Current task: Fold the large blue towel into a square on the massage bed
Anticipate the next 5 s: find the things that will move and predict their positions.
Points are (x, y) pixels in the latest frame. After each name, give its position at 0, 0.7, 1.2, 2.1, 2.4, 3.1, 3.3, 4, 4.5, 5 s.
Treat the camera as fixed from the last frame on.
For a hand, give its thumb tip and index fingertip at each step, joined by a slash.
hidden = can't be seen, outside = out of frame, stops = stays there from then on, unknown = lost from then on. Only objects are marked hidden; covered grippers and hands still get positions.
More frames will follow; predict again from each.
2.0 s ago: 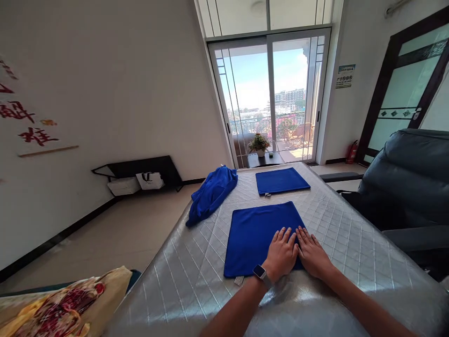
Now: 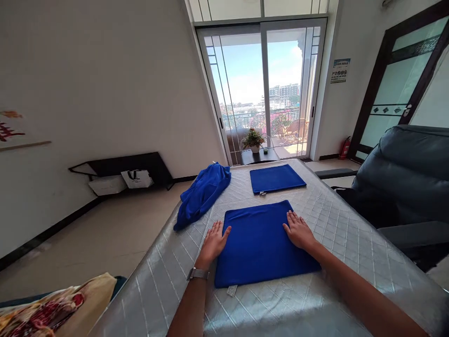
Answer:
left hand: (229, 229)/(223, 222) (237, 231)/(230, 222) (283, 218)/(278, 210) (238, 216)/(231, 210) (227, 216)/(227, 211) (230, 214)/(233, 219) (260, 221)/(263, 222) (246, 216)/(241, 209) (237, 217)/(229, 212) (253, 223)/(248, 213)
right hand: (284, 225)/(288, 214) (280, 211)/(282, 203) (282, 212)/(282, 203) (280, 210)/(282, 202) (281, 210)/(282, 201) (281, 212)/(282, 203) (280, 212)/(283, 203) (281, 212)/(283, 203) (281, 212)/(283, 202) (279, 216)/(282, 207)

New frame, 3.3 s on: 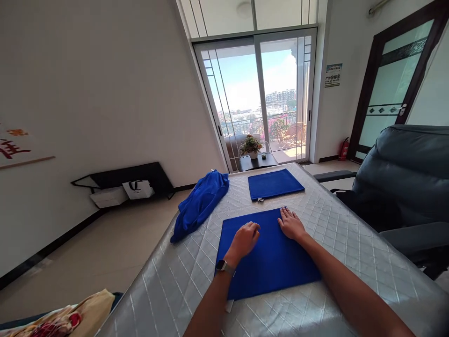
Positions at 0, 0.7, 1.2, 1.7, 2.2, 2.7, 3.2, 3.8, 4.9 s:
left hand: (257, 230)/(261, 230) (244, 224)/(239, 217) (235, 226)/(227, 221) (250, 232)/(246, 221) (254, 231)/(247, 221) (268, 228)/(260, 219) (237, 234)/(226, 228) (242, 234)/(232, 225) (241, 250)/(233, 237)

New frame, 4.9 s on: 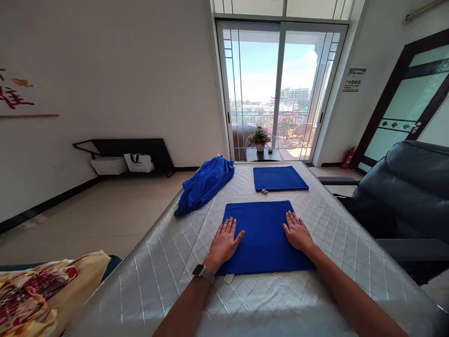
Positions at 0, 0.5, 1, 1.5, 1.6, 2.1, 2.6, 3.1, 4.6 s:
right hand: (284, 224)/(287, 213) (285, 237)/(288, 224) (291, 241)/(288, 225) (288, 237)/(289, 224) (288, 237)/(289, 223) (290, 251)/(293, 235) (291, 251)/(292, 235) (291, 252)/(293, 236) (286, 228)/(289, 216)

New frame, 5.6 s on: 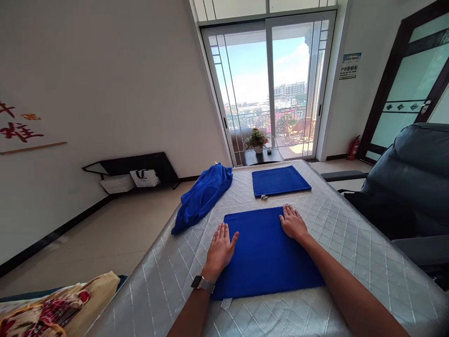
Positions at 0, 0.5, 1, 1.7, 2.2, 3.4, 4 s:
left hand: (238, 235)/(227, 225) (283, 216)/(278, 208) (241, 220)/(232, 213) stops

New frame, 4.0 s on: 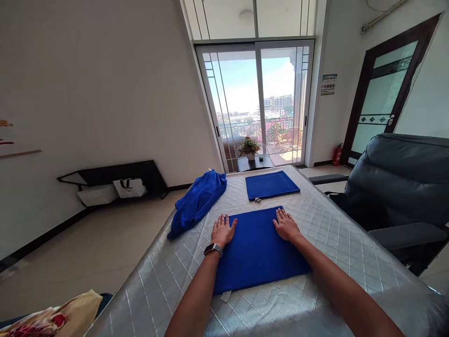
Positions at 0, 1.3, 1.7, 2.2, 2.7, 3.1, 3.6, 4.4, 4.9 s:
left hand: (236, 219)/(227, 214) (237, 235)/(226, 227) (236, 235)/(226, 226) (285, 236)/(278, 224) (234, 254)/(225, 241) (236, 255)/(226, 242) (267, 257)/(259, 239) (235, 280)/(225, 258) (234, 279)/(225, 259)

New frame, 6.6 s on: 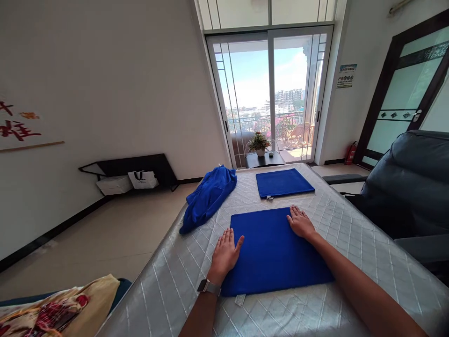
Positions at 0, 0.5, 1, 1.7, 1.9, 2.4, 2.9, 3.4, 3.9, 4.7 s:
left hand: (243, 238)/(233, 228) (250, 233)/(244, 223) (300, 221)/(294, 211) (247, 220)/(237, 214) (247, 221)/(237, 214) (246, 221)/(238, 214) (247, 219)/(238, 210) (288, 236)/(282, 223) (248, 244)/(241, 230) (250, 242)/(240, 229)
right hand: (288, 216)/(290, 207) (288, 215)/(291, 207) (290, 217)/(290, 207) (288, 216)/(291, 207) (288, 216)/(291, 207) (289, 225)/(292, 215) stops

